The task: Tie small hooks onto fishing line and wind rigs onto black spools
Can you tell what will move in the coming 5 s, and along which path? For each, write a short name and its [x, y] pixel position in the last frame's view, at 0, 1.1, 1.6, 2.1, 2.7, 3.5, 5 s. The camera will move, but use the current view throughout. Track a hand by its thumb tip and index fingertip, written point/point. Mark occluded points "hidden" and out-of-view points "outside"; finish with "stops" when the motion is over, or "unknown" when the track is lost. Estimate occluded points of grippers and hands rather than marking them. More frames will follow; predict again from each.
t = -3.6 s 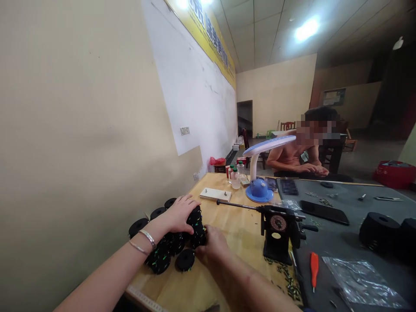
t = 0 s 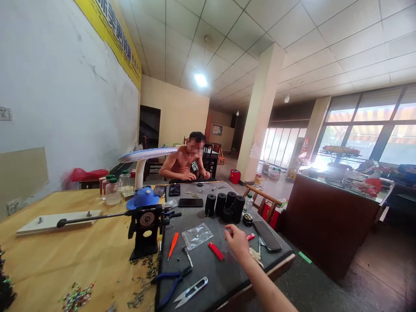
black foam spool with green marker: hidden [220, 216] [217, 225] [218, 236] [216, 235] [160, 306] outside
right hand: [228, 231]/[225, 229] [220, 220]/[220, 217] [220, 232]/[217, 227] [221, 243]/[218, 234] [214, 238]/[217, 237] outside outside

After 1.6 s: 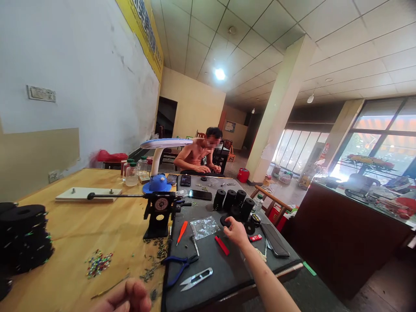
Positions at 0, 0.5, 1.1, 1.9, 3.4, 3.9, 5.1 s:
black foam spool with green marker: [226, 221] [226, 232] [224, 231] [173, 290] outside [228, 283] [229, 272]
right hand: [227, 229]/[225, 224] [227, 239]/[225, 231] [221, 234]/[224, 233] [193, 308]/[191, 306] outside [231, 280]/[227, 271] outside

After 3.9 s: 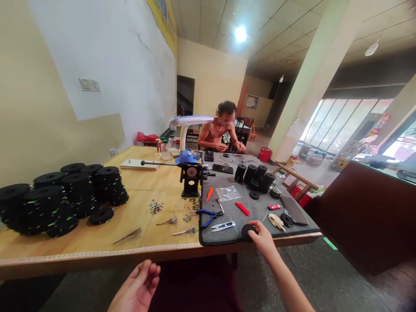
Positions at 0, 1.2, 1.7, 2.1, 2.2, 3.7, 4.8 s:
brown-stemmed bundle of line stoppers: [129, 236] [129, 236] [129, 236] [129, 236] [129, 236] [150, 256] [181, 283]
left hand: [153, 268]/[150, 263] [189, 280]/[188, 288] unknown
right hand: [251, 231]/[248, 226] [201, 241]/[202, 247] [210, 229]/[211, 235] [206, 236]/[208, 244] [204, 239]/[207, 248] [182, 271]/[188, 278] [183, 270]/[186, 277]

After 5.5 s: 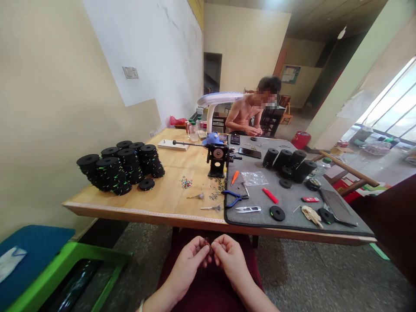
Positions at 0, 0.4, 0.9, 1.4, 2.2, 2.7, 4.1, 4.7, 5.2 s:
brown-stemmed bundle of line stoppers: [208, 248] [209, 248] [207, 248] [205, 248] [204, 249] [205, 249] [204, 256] [198, 253] [188, 250]
left hand: [212, 246]/[209, 252] [214, 247]/[209, 255] [212, 245]/[209, 250] [212, 247]/[207, 253] [211, 250]/[207, 254] [210, 249]/[207, 254] [213, 253]/[211, 260] [206, 241]/[206, 244] [191, 238]/[193, 236]
right hand: [212, 242]/[215, 249] [210, 242]/[214, 249] [210, 241]/[215, 249] [215, 240]/[219, 249] [207, 251]/[213, 260] [208, 249]/[214, 258] [214, 242]/[217, 249] [213, 256]/[216, 259] [218, 247]/[222, 253]

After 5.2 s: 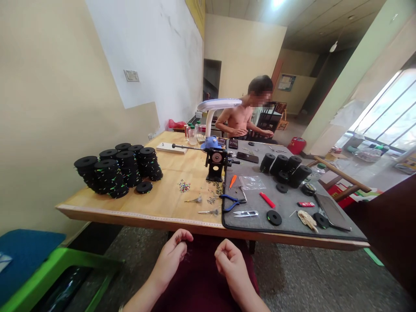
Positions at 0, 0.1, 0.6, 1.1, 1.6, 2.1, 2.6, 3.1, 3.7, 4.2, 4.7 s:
brown-stemmed bundle of line stoppers: [186, 254] [186, 256] [195, 259] [195, 265] hidden hidden hidden [182, 206] stops
white-stemmed bundle of line stoppers: [209, 212] [209, 212] [209, 212] [209, 212] [209, 212] [209, 212] [209, 212] [215, 212] [209, 258] [211, 260] [211, 262]
left hand: [189, 242]/[191, 240] [191, 246]/[193, 245] [208, 244]/[205, 252] [207, 246]/[206, 254] [207, 248]/[206, 259] [183, 209]/[186, 202] [196, 198]/[187, 192] [211, 214]/[218, 211] [215, 250]/[210, 251] [217, 251]/[212, 256] [220, 254]/[214, 259]
right hand: [215, 251]/[219, 257] [215, 251]/[219, 256] [210, 255]/[214, 260] [210, 251]/[210, 242] [200, 254]/[203, 251] [217, 237]/[222, 245] [221, 240]/[225, 248] [228, 237]/[230, 246] [219, 243]/[223, 251] [216, 246]/[220, 254] [214, 247]/[219, 254]

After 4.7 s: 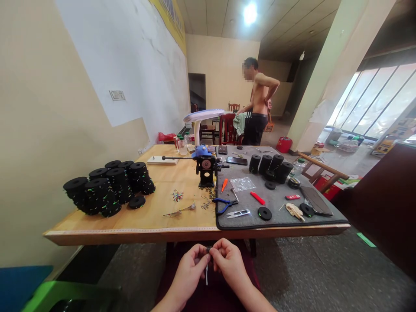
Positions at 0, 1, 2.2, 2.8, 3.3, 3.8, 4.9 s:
white-stemmed bundle of line stoppers: [207, 262] [209, 262] [203, 250] [204, 252] [202, 250] [204, 252] [205, 258]
right hand: [209, 247]/[214, 254] [209, 247]/[214, 253] [206, 257]/[210, 268] [210, 251]/[215, 260] [208, 258]/[210, 268] [210, 251]/[214, 261] [214, 245]/[219, 254]

